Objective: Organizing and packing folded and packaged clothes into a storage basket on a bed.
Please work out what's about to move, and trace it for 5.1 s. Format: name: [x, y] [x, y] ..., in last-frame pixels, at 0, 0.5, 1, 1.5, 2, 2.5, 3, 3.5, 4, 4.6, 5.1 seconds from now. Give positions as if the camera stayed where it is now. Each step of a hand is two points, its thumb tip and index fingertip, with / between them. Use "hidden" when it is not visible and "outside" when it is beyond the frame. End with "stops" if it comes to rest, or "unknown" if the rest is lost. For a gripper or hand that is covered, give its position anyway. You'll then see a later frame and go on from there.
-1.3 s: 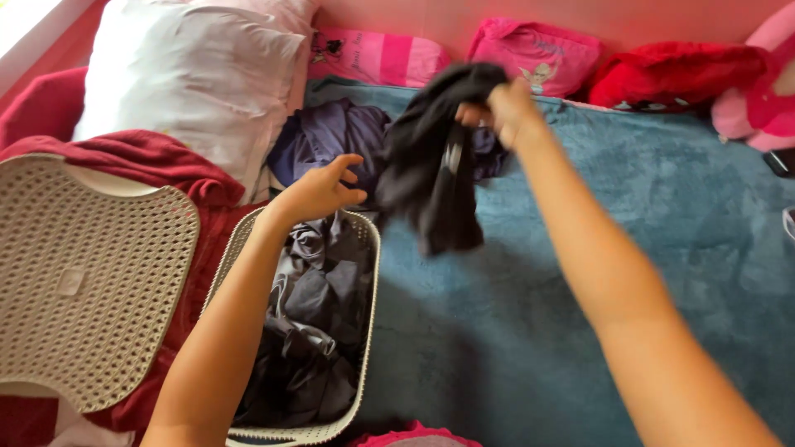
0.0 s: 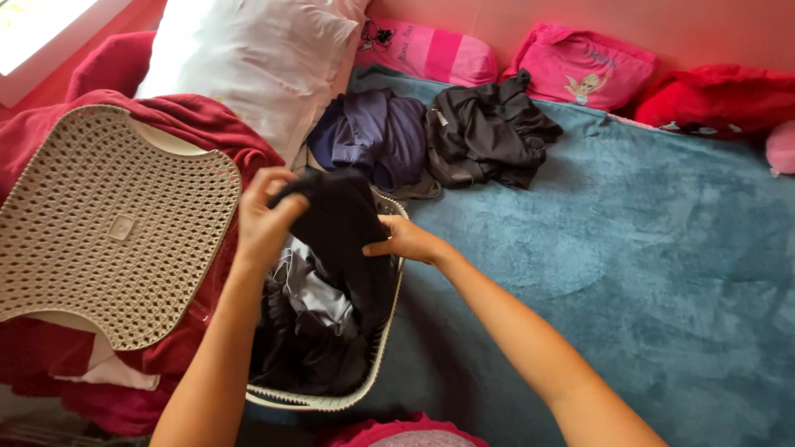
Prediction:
black long garment: [342, 236] [385, 198] [387, 153] [455, 141] [492, 134] [531, 153] [539, 105] [493, 132] [470, 193] [478, 125] [478, 125]
light grey shorts: [311, 286] [311, 286] [311, 286] [311, 286] [311, 286] [311, 286] [311, 286] [311, 286] [311, 286] [311, 286] [294, 245]
left hand: [305, 200]/[298, 181] [364, 200]/[357, 162] [383, 151]/[388, 137] [423, 100]/[420, 86] [436, 86]/[435, 87] [514, 175]/[509, 152] [446, 43]/[456, 26] [513, 88]/[524, 73] [434, 173]/[428, 156] [347, 227]/[341, 223] [299, 276]/[289, 268]
right hand: [364, 251]/[355, 234] [411, 150]/[395, 158] [428, 155]/[424, 127] [549, 111]/[544, 96] [629, 90]/[628, 96] [670, 44]/[664, 43] [751, 33]/[750, 55] [471, 187]/[472, 154] [510, 139]/[493, 127] [409, 182]/[405, 176] [331, 327]/[313, 280]

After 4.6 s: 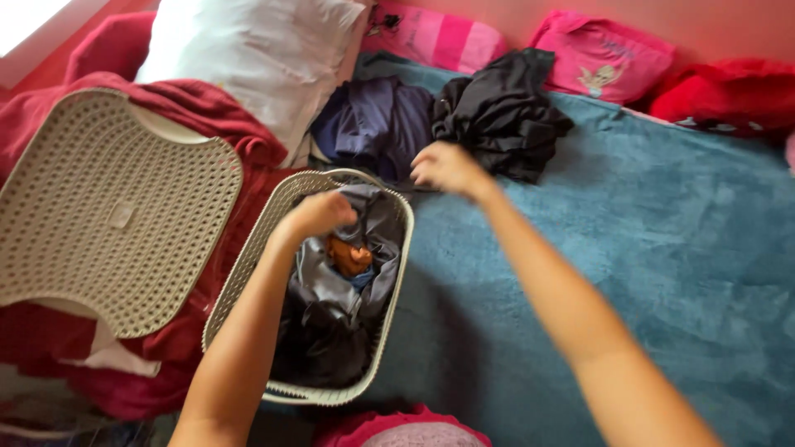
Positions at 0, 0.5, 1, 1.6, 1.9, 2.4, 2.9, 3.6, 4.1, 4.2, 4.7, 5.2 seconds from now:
light grey shorts: [320, 279] [299, 258] [327, 222] [431, 169] [476, 193] [507, 162] [405, 110] [301, 124] stops
blue-grey shirt: [376, 223] [376, 223] [376, 223] [376, 223] [376, 223] [376, 223] [376, 223] [336, 237] [318, 242] [323, 227] [439, 136] [621, 26]
left hand: [356, 217]/[349, 211] [305, 270]/[295, 261] [251, 167]/[256, 166] [465, 207]/[444, 145] [449, 144]/[480, 115] [463, 107]/[459, 91] [358, 35]/[362, 26] [306, 271]/[296, 254] [325, 174]/[331, 174] [327, 164]/[334, 161] [383, 118]/[386, 108] outside
right hand: [420, 170]/[416, 164] [339, 318]/[322, 270] [359, 229]/[357, 232] [510, 164]/[479, 142] [530, 162]/[546, 124] [628, 154]/[632, 115] [485, 68]/[504, 18] [343, 264]/[336, 241] [345, 221]/[348, 205] [358, 198]/[362, 189] [575, 39]/[577, 20] outside

